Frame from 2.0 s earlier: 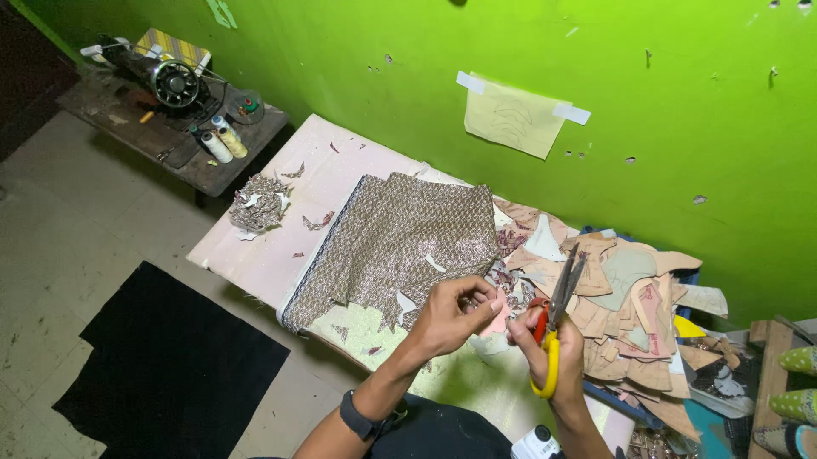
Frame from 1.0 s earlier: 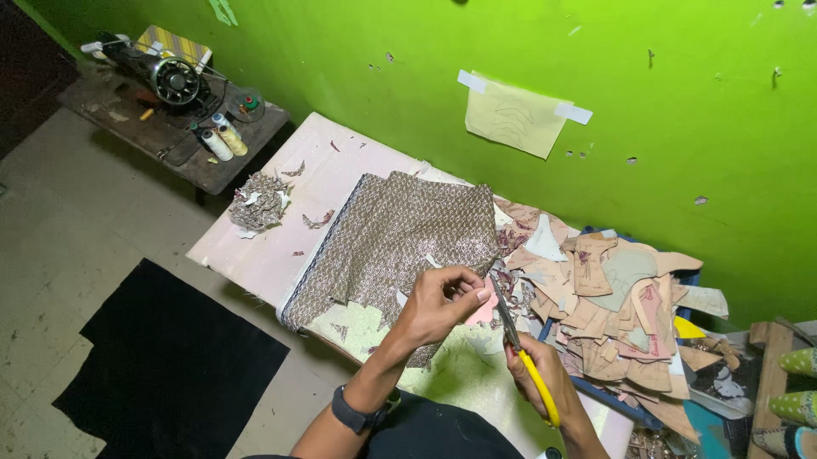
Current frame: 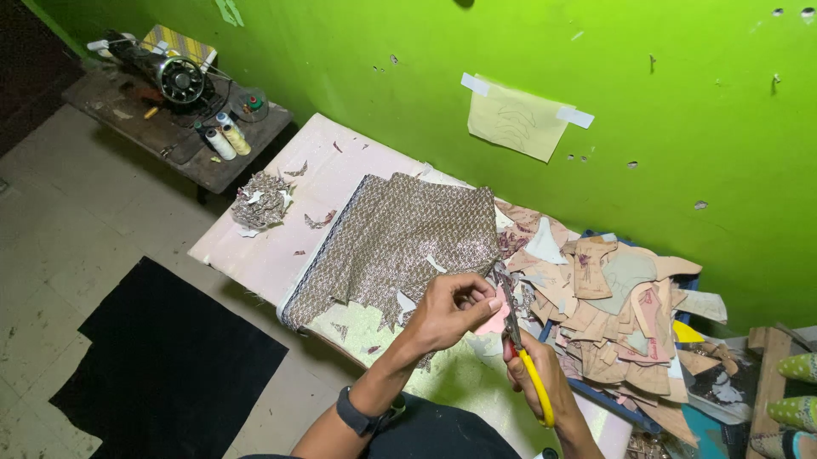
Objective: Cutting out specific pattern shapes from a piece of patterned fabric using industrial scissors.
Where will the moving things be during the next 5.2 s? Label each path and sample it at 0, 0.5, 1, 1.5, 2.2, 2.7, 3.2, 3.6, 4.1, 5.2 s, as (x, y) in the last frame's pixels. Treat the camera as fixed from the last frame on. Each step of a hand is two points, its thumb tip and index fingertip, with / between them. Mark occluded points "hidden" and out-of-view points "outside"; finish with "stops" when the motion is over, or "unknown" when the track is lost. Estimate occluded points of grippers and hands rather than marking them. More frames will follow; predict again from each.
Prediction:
scissors with red and yellow handles: (520, 348) (519, 347) (519, 349) (518, 342) (492, 387) (470, 360) (487, 361) stops
pink pattern template: (495, 315) (493, 319) (491, 322) (480, 314) (419, 332) (361, 316) (241, 324) (199, 299) (221, 238) (246, 194)
small patterned fabric cutout: hidden hidden hidden hidden hidden hidden (246, 308) (174, 299) (192, 244) (235, 196)
left hand: (497, 303)/(492, 302) (496, 307)/(491, 306) (495, 309)/(492, 312) (483, 306)/(478, 306) (419, 324)/(418, 320) (361, 309)/(359, 305) (242, 314)/(242, 311) (175, 289)/(178, 292) (187, 249)/(193, 229) (227, 194)/(232, 197)
right hand: (510, 358)/(511, 362) (511, 362)/(511, 361) (510, 365)/(514, 365) (502, 351)/(528, 348) (498, 401)/(508, 388) (448, 357)/(460, 351) (250, 309)/(259, 303) (217, 279)/(220, 279) (211, 241)/(218, 235) (239, 195)/(240, 198)

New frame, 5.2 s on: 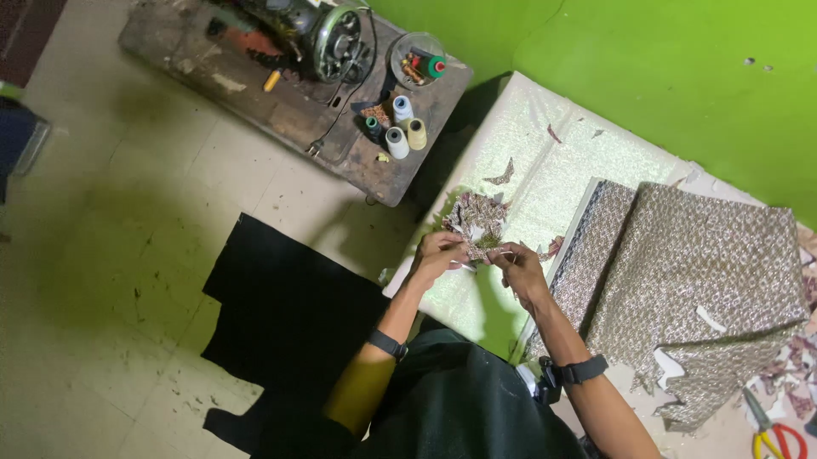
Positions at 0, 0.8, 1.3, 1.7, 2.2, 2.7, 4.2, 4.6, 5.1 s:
pink pattern template: (499, 254) (510, 262) (532, 289) (585, 361) outside outside (795, 382) hidden hidden
brown patterned fabric sheet: (702, 287) (702, 287) (702, 287) (702, 287) (702, 287) (702, 287) (774, 282) (765, 294) outside
left hand: (464, 248)/(462, 244) (456, 221)/(455, 216) (464, 243)/(464, 237) (527, 305)/(529, 298) (613, 414)/(609, 406) (664, 410)/(659, 401) outside/(809, 285) outside (762, 353)/(762, 347)
right hand: (491, 255)/(490, 257) (504, 240)/(510, 235) (541, 275)/(540, 267) (595, 353)/(597, 340) outside (699, 456)/(698, 449) (793, 386)/(789, 374) (784, 350)/(748, 352) outside

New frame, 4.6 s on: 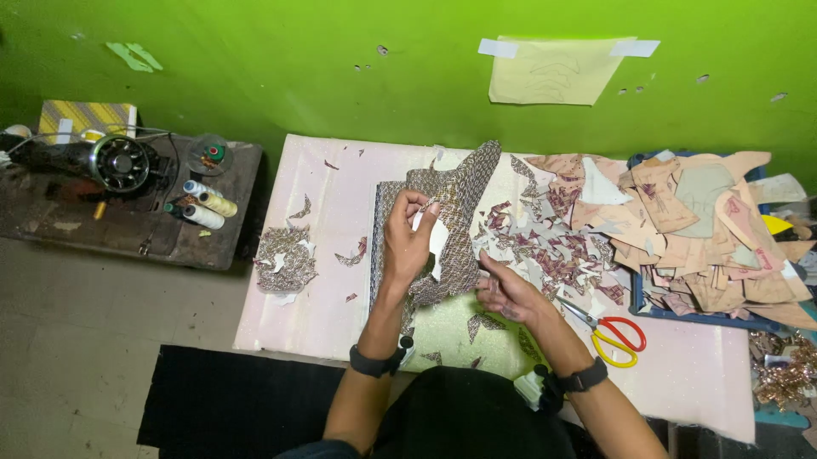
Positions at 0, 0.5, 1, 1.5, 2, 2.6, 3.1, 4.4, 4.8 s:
brown patterned fabric sheet: (449, 223) (510, 219) (493, 240) (500, 233) stops
left hand: (436, 206)/(430, 202) (415, 263)/(408, 258) (408, 260)/(389, 268) (414, 260)/(451, 268) (445, 262)/(464, 268) (472, 279)/(472, 269) (472, 290)/(475, 269) (471, 332)/(483, 280) (473, 338)/(488, 284)
right hand: (487, 261)/(474, 275) (576, 214)/(584, 196) (527, 234)/(521, 224) (533, 236)/(529, 227) (552, 250)/(547, 239) (548, 262)/(543, 255) (538, 272)/(555, 268) (506, 295)/(502, 285) (501, 296)/(498, 285)

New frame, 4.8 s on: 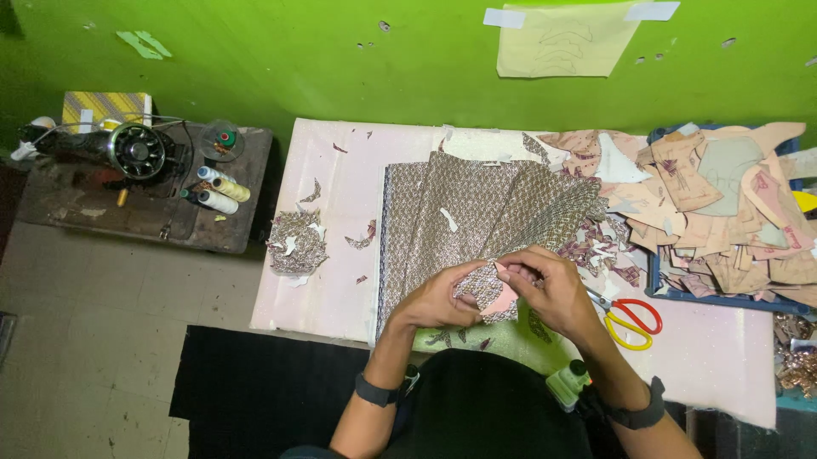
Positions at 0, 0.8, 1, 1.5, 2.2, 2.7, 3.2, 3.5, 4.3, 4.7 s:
pink pattern template: (502, 298) (501, 291) (500, 291) (497, 288) (493, 290) (495, 285) (494, 282) (493, 280) (497, 274) (497, 272)
left hand: (476, 316)/(491, 262) (479, 310)/(487, 259) (483, 312)/(495, 262) (484, 310)/(490, 260) (484, 299)/(485, 258) (489, 302)/(481, 255) (491, 298)/(485, 255) (488, 297)/(487, 256) (491, 292)/(475, 244) (495, 285)/(478, 243)
right hand: (503, 274)/(500, 263) (499, 275)/(501, 256) (497, 273)/(499, 256) (498, 271)/(494, 259) (494, 275)/(491, 259) (490, 286)/(489, 259) (492, 280)/(491, 255) (502, 272)/(493, 252) (511, 283)/(517, 287) (506, 276)/(509, 277)

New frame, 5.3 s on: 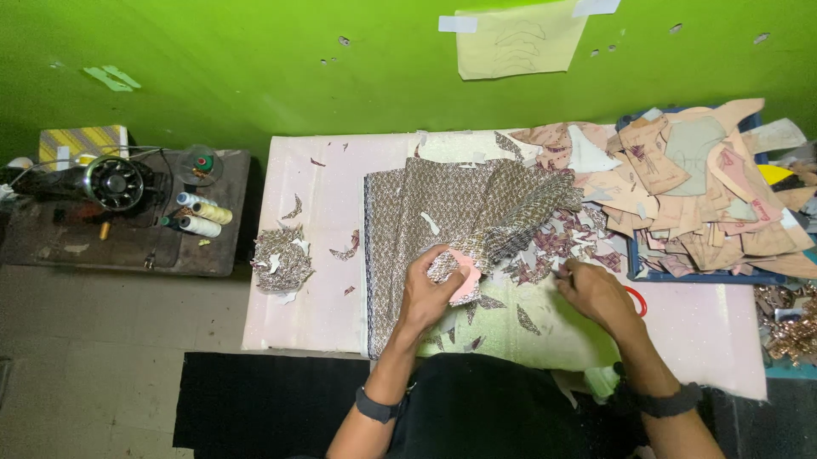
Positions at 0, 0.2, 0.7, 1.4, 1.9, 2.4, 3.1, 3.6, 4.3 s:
scissors with red and yellow handles: (619, 300) (603, 291) (594, 296) (522, 324) (482, 326) (474, 323) (487, 319) (482, 326) (484, 330)
brown patterned fabric sheet: (481, 214) (482, 213) (469, 212) (453, 216) stops
left hand: (466, 271)/(451, 247) (463, 272)/(449, 248) (458, 275)/(449, 255) (451, 266)/(435, 243) (452, 265)/(433, 241) (457, 269)/(435, 243) (462, 271)/(439, 241) (466, 273)/(443, 242) (466, 293)/(458, 250)
right hand: (558, 283)/(565, 276) (600, 300)/(607, 294) (611, 308)/(617, 299) (550, 331)/(539, 333) (511, 322)/(503, 329) (507, 312)/(490, 324) (516, 318)/(507, 330) (528, 322)/(506, 333) (533, 332)/(522, 339)

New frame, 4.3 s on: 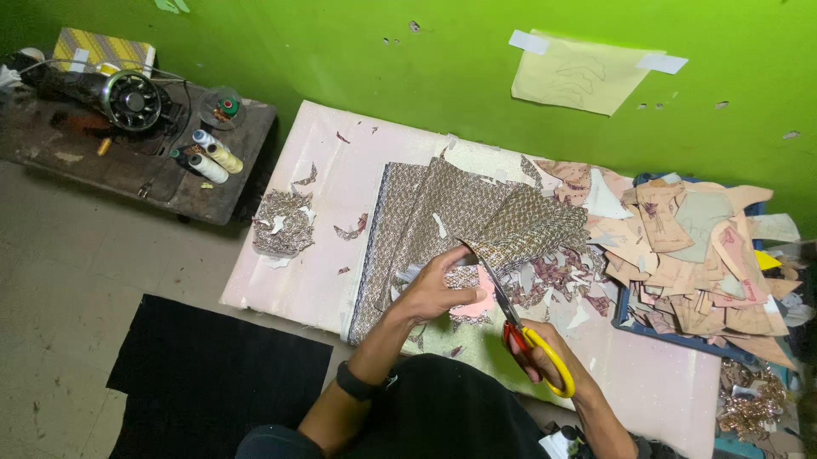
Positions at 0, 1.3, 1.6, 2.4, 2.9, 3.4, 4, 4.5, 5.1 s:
scissors with red and yellow handles: (520, 331) (541, 287) (560, 272) (561, 272) (563, 275) (559, 286) (558, 334) (582, 298) (561, 329)
pink pattern template: (480, 295) (469, 259) (498, 258) (508, 283) (505, 267) (497, 263) (483, 255) (509, 277) (490, 259)
brown patterned fabric sheet: (486, 217) (482, 221) (470, 214) stops
small patterned fabric cutout: hidden (445, 252) (491, 267) (516, 265) (493, 250) (483, 247) (473, 241) (525, 267) (481, 242)
left hand: (483, 297)/(482, 255) (467, 252)/(464, 239) (490, 263)/(485, 247) (502, 280)/(500, 271) (492, 265)/(489, 259) (489, 268)/(483, 252) (478, 261)/(471, 242) (502, 279)/(498, 263) (483, 263)/(479, 247)
right hand: (544, 349)/(523, 355) (502, 304)/(513, 285) (513, 278)/(533, 269) (521, 282)/(543, 266) (522, 289)/(544, 276) (526, 300)/(545, 293) (547, 338)/(543, 346) (538, 307)/(558, 300) (546, 336)/(555, 335)

